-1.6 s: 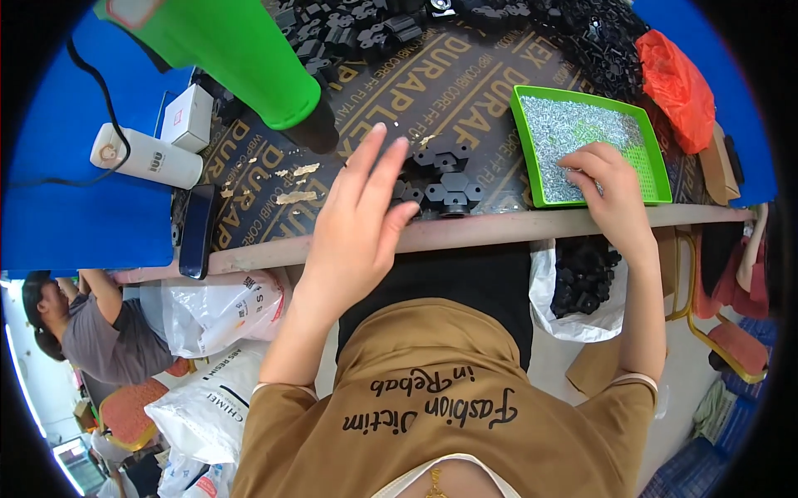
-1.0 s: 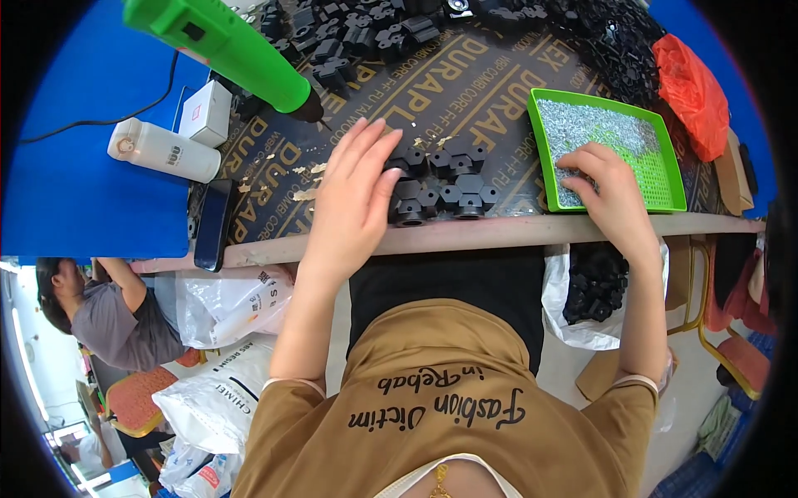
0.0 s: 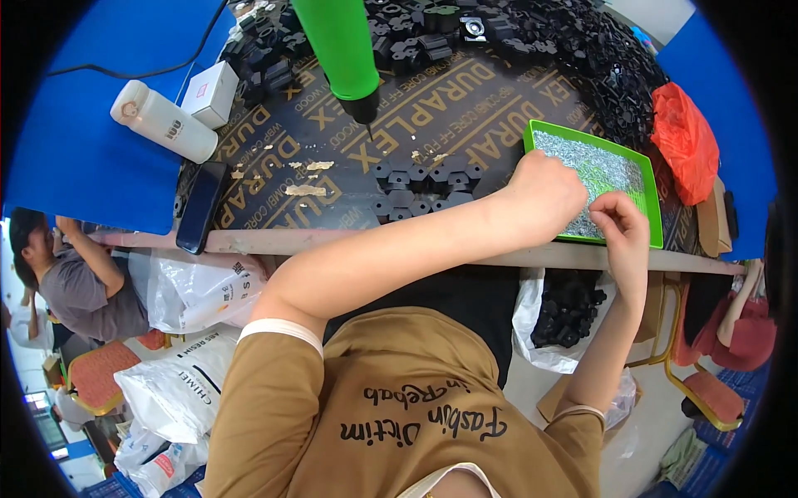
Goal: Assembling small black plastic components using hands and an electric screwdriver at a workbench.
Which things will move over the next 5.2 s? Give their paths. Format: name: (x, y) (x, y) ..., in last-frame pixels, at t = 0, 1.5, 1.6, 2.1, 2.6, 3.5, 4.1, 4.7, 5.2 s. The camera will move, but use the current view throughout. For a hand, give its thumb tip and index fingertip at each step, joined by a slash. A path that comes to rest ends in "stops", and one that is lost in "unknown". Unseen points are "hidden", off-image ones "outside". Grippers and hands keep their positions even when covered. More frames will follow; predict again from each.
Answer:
small silver screws: hidden hidden hidden hidden hidden hidden (411, 237) (422, 295) (412, 291)
left hand: (551, 209)/(550, 206) (432, 174)/(430, 168) (431, 176)/(432, 168) (433, 178)/(442, 168) (558, 206)/(558, 203) (537, 152)/(535, 146) (401, 238)/(405, 234) (416, 293)/(420, 291) (403, 288)/(406, 289)
right hand: (592, 216)/(593, 210) (495, 180)/(479, 164) (496, 182)/(479, 165) (525, 178)/(510, 158) (573, 207)/(571, 193) (538, 214)/(533, 206) (506, 229)/(497, 207) (429, 297)/(428, 289) (462, 207)/(460, 201)

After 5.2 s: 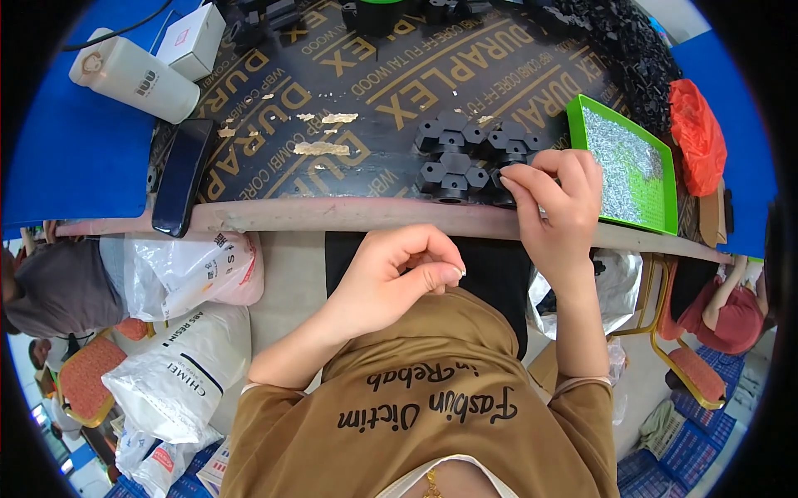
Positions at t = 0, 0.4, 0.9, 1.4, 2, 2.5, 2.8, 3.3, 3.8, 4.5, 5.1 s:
small silver screws: (463, 273) (467, 261) (473, 252) hidden hidden hidden hidden hidden hidden hidden hidden
left hand: (453, 270)/(455, 270) (459, 259)/(461, 260) (464, 248)/(466, 252) (442, 227)/(436, 203) (446, 205)/(425, 147) (427, 180)/(414, 145) (442, 210)/(413, 161) (439, 203)/(410, 162) (369, 143)/(365, 130) (393, 145)/(391, 140) (410, 167)/(415, 163)
right hand: (514, 179)/(516, 173) (509, 183)/(508, 174) (504, 229)/(502, 207) (500, 182)/(502, 176) (604, 169)/(604, 156) (611, 171)/(613, 168) (495, 182)/(496, 175) (501, 139)/(501, 134) (648, 183)/(648, 178) (617, 175)/(617, 169) (613, 175)/(614, 172)

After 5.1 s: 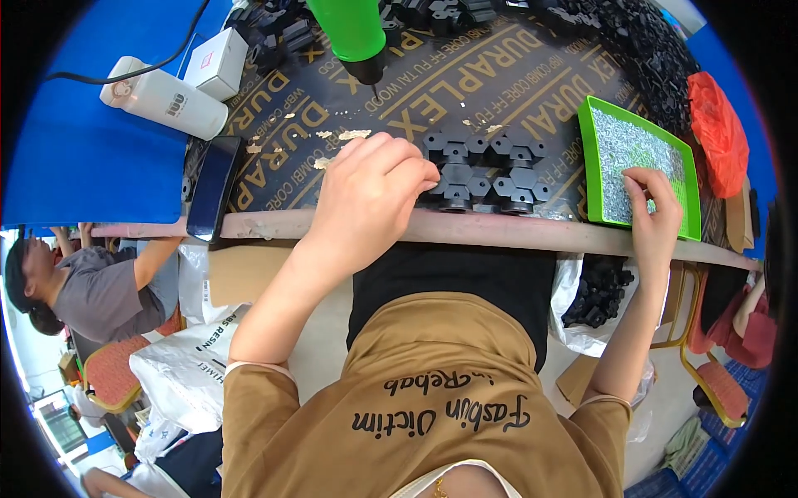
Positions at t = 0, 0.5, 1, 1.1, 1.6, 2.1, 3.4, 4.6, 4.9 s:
green electric screwdriver: (349, 30) (349, 30) (349, 30) (349, 30) (349, 30) (349, 30) (349, 30) (491, 75) (468, 86)
left hand: (420, 179)/(424, 175) (609, 175)/(607, 174) (615, 172)/(612, 169) (619, 168)/(616, 163) (392, 146)/(395, 145) (411, 148)/(411, 148) (453, 216)/(406, 143) (464, 213)/(435, 173) (464, 211)/(436, 173)
right hand: (631, 181)/(632, 177) (624, 203)/(626, 187) (633, 190)/(634, 184) (636, 187)/(636, 184) (521, 152)/(519, 141) (503, 154)/(489, 135) (457, 129)/(453, 123) (481, 15)/(422, 9) (411, 46)/(410, 26)

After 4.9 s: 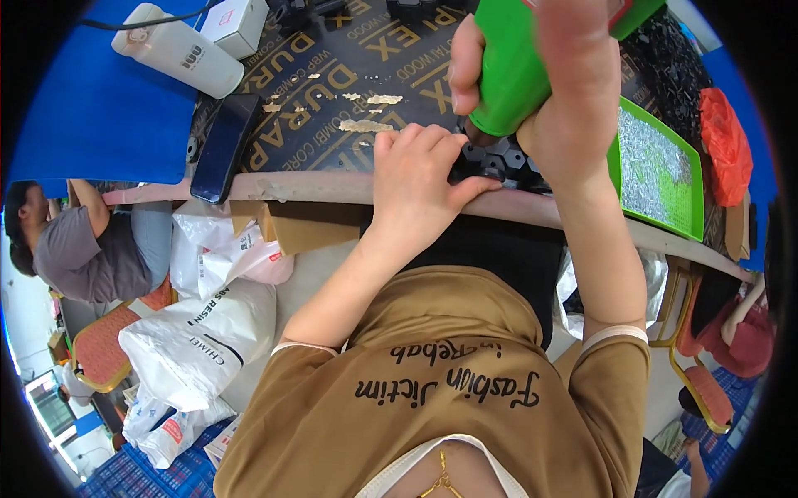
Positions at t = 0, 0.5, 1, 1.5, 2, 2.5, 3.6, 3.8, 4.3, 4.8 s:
green electric screwdriver: (517, 60) (526, 62) (674, 86) (659, 80) (644, 59) (662, 17) outside outside (649, 18) (639, 29)
left hand: (488, 184)/(463, 144) (488, 184)/(463, 143) (486, 183)/(462, 141) (488, 183)/(461, 143) (486, 182)/(462, 140) (465, 135)/(468, 79) (476, 144)/(477, 113) (478, 143)/(479, 110) (470, 143)/(505, 109) (471, 144)/(507, 109)
right hand: (521, 4)/outside outside/(472, 2) unknown

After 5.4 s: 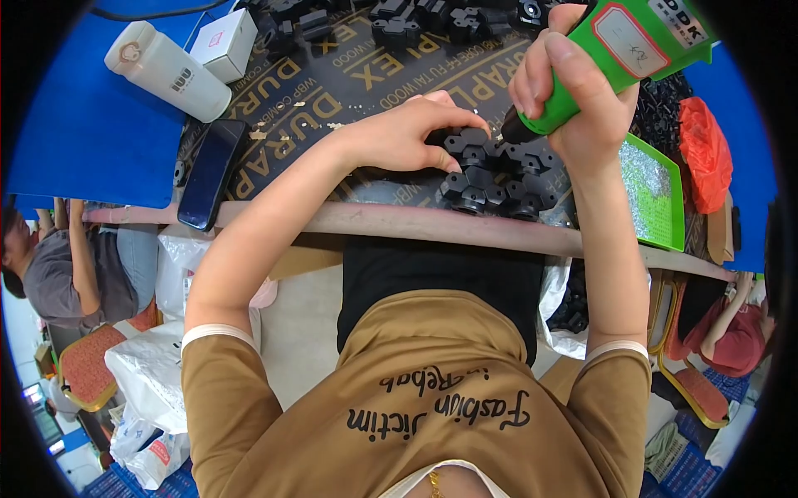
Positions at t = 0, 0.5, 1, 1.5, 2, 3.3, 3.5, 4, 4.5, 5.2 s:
green electric screwdriver: (611, 52) (722, 142) (727, 232) (716, 196) (661, 124) (715, 180) (699, 176) (692, 170) (686, 143) (650, 85)
black plastic component: (471, 189) (471, 189) (409, 165) (334, 154) stops
black plastic component: (471, 148) (465, 150) (411, 130) (318, 123) stops
left hand: (458, 172)/(490, 136) (446, 171)/(480, 129) (415, 183)/(416, 110) (515, 237)/(499, 174) (518, 219)/(501, 187) (515, 217)/(503, 180) (516, 217)/(502, 181) (517, 218)/(502, 180) (514, 216)/(501, 178) (507, 179)/(536, 139)
right hand: (554, 39)/(551, 24) (723, 121)/(690, 59) (732, 220)/(724, 159) (709, 174)/(696, 114) (608, 111)/(600, 67) (702, 163)/(684, 108) (678, 161)/(666, 114) (660, 158)/(650, 122) (701, 166)/(646, 86) (739, 130)/(592, 27)

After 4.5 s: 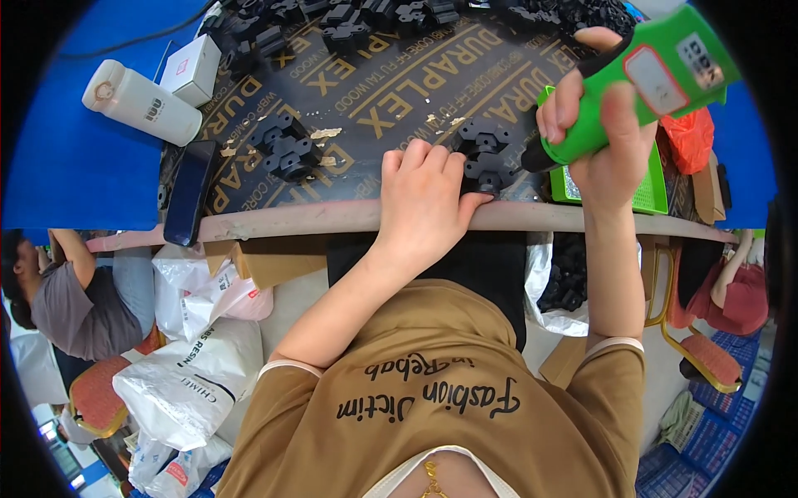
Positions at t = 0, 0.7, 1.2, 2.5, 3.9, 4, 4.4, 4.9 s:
green electric screwdriver: (633, 87) (577, 33) (544, 31) (567, 18) (633, 70) (641, 36) outside outside
black plastic component: (487, 173) (486, 181) (486, 181) (486, 181) (486, 181) (486, 181) (486, 181) (544, 257)
black plastic component: (483, 137) (487, 138) (486, 139) (485, 143) (487, 144) (494, 144) (479, 145) (564, 220)
left hand: (481, 197)/(463, 161) (469, 161)/(495, 118) (474, 159)/(500, 130) (472, 159)/(501, 130) (474, 161)/(503, 131) (480, 161)/(512, 129) (354, 192)/(359, 93) (348, 164)/(341, 153)
right hand: (654, 107)/(584, 39) (686, 55)/outside (668, 51)/outside (682, 62)/outside (729, 122)/(608, 17) unknown

